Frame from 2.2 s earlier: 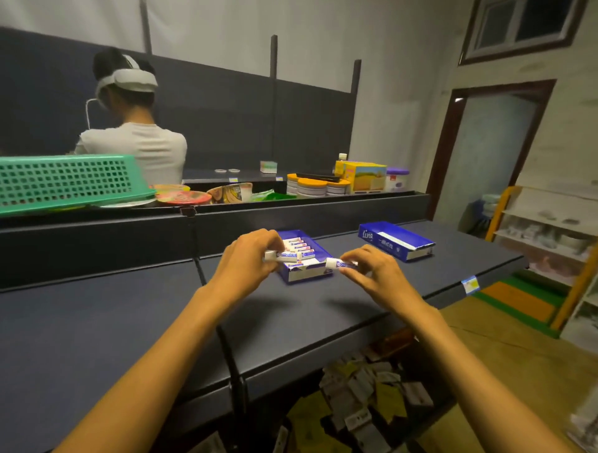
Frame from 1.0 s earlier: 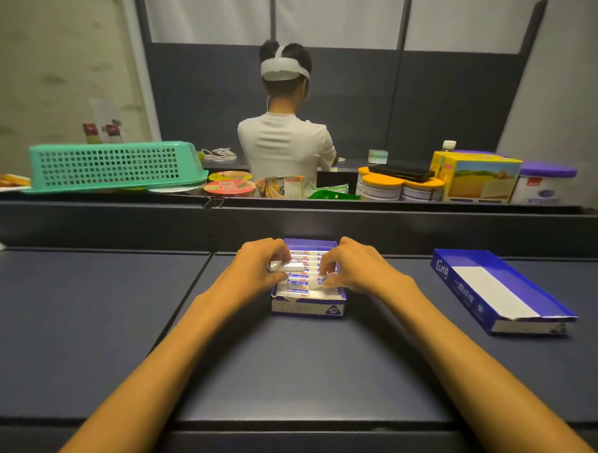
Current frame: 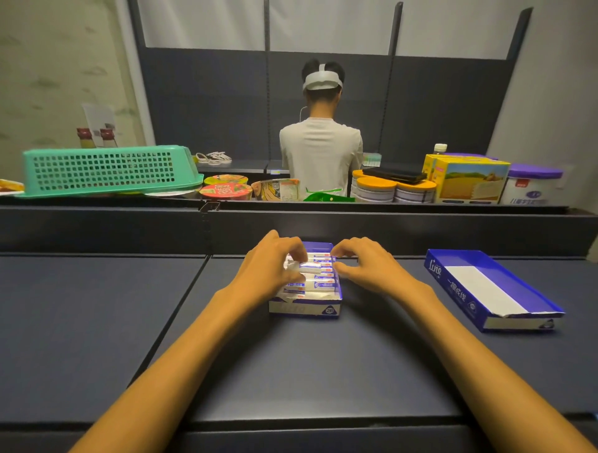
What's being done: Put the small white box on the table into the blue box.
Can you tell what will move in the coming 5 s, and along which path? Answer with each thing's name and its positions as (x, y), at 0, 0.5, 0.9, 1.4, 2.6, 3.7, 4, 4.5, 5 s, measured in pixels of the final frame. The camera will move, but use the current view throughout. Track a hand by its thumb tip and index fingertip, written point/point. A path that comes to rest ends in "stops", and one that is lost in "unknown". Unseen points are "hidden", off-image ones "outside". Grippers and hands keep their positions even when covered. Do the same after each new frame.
small white box with blue label: (303, 268) (323, 281) (321, 288) (324, 290) hidden hidden hidden hidden hidden
left hand: (306, 277)/(306, 258) (322, 295)/(320, 277) (324, 290)/(323, 279) (318, 288)/(322, 280) (155, 286)/(155, 263) outside outside outside outside
right hand: (330, 265)/(331, 253) (337, 264)/(339, 256) (328, 271)/(331, 259) (329, 272)/(332, 257) (217, 285)/(214, 258) outside outside outside outside

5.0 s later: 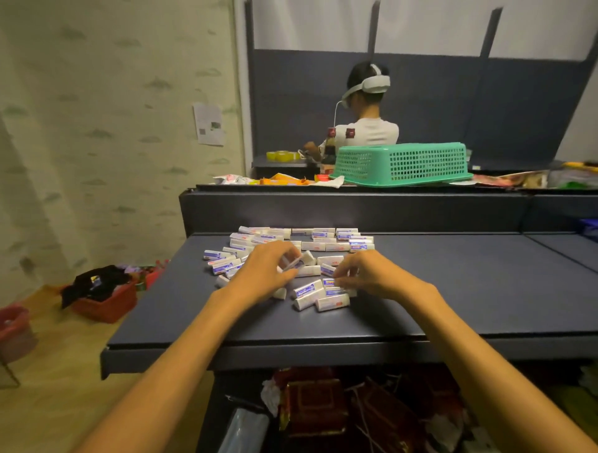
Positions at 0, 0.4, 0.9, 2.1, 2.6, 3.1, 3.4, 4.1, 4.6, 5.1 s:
small white box with blue label: (297, 262) (295, 254) (304, 253) (385, 247) outside outside outside outside outside outside
small white box with blue label: (335, 282) (334, 277) (354, 256) (440, 260) outside outside outside outside outside outside
left hand: (299, 270)/(300, 260) (299, 268)/(298, 246) (312, 260)/(316, 245) (391, 254)/(394, 242) outside outside outside outside outside outside
right hand: (335, 281)/(332, 279) (338, 276)/(334, 273) (357, 259)/(350, 249) (440, 270)/(441, 258) outside outside outside outside outside outside

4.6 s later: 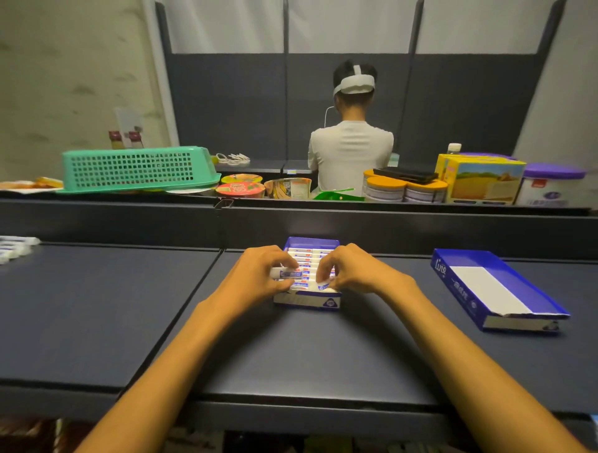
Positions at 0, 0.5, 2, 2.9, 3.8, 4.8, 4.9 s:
small white box with blue label: (287, 274) (287, 274) (327, 285) (326, 285) (323, 285) stops
left hand: (294, 281)/(297, 264) (295, 280)/(295, 264) (323, 287)/(329, 279) (321, 281)/(327, 283) (308, 287)/(320, 284) (320, 280)/(323, 276) (320, 279)/(322, 275)
right hand: (326, 286)/(318, 277) (325, 286)/(318, 280) (334, 273)/(336, 264) (335, 274)/(337, 264) (333, 274)/(335, 262) (331, 269)/(332, 252) (331, 269)/(332, 252)

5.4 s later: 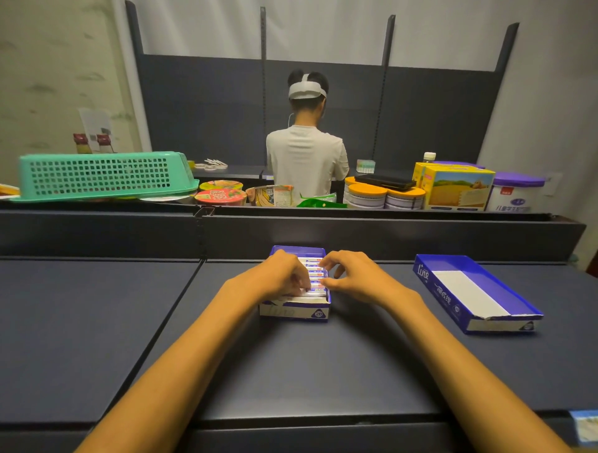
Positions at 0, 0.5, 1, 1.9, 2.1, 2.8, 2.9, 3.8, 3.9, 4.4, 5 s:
left hand: (303, 290)/(309, 283) (305, 290)/(308, 284) (305, 291)/(309, 284) (305, 279)/(310, 276) (309, 282)/(312, 280) (219, 281)/(209, 253) (184, 293)/(174, 263) outside outside outside outside
right hand: (319, 280)/(320, 264) (319, 280)/(320, 264) (319, 280)/(321, 263) (319, 281)/(319, 263) (319, 280)/(320, 263) (268, 279)/(267, 250) (231, 290)/(231, 256) outside outside outside outside

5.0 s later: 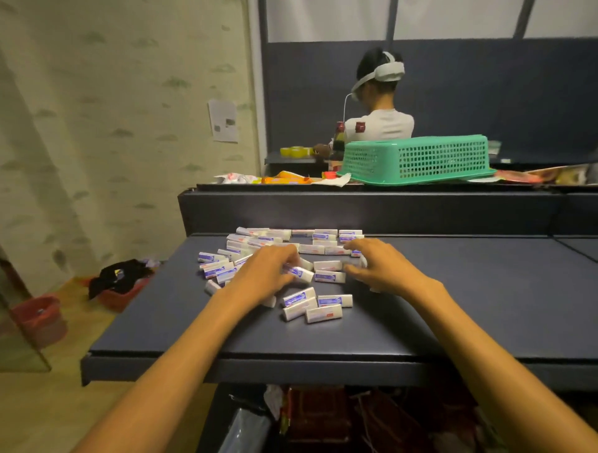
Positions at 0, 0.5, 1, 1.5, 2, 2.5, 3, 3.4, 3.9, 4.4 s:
small white box with blue label: (299, 274) (295, 264) (290, 256) (291, 254) (289, 254) (326, 256) (525, 288) outside outside outside
small white box with blue label: (329, 276) (329, 276) (328, 277) (336, 255) (342, 248) (383, 258) outside outside outside outside
left hand: (297, 276)/(296, 266) (293, 269)/(296, 257) (298, 269)/(295, 251) (294, 262)/(299, 249) (291, 259)/(293, 247) (328, 262)/(329, 249) (530, 300)/(529, 289) outside outside outside
right hand: (342, 264)/(341, 243) (335, 266)/(334, 252) (334, 281)/(327, 271) (338, 256)/(333, 251) (338, 242)/(332, 228) (374, 268)/(373, 252) outside outside outside outside

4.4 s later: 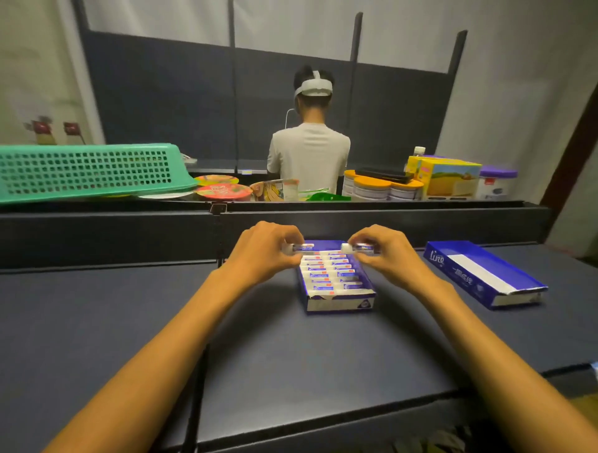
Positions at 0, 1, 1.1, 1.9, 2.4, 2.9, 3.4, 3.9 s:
small white box with blue label: (299, 248) (315, 247) (314, 251) (312, 250) (312, 251) (313, 249) hidden hidden
small white box with blue label: (358, 248) (343, 232) (343, 233) (335, 248) (336, 250) (336, 249) hidden hidden
left hand: (302, 255)/(301, 243) (312, 251)/(315, 245) (312, 252)/(315, 246) (310, 251)/(315, 245) (309, 250)/(314, 246) (292, 246)/(286, 220) (159, 305)/(148, 264) outside
right hand: (353, 256)/(349, 244) (339, 238)/(333, 229) (338, 239)/(333, 230) (333, 253)/(328, 244) (333, 252)/(327, 244) (325, 241)/(318, 218) (219, 288)/(213, 251) outside

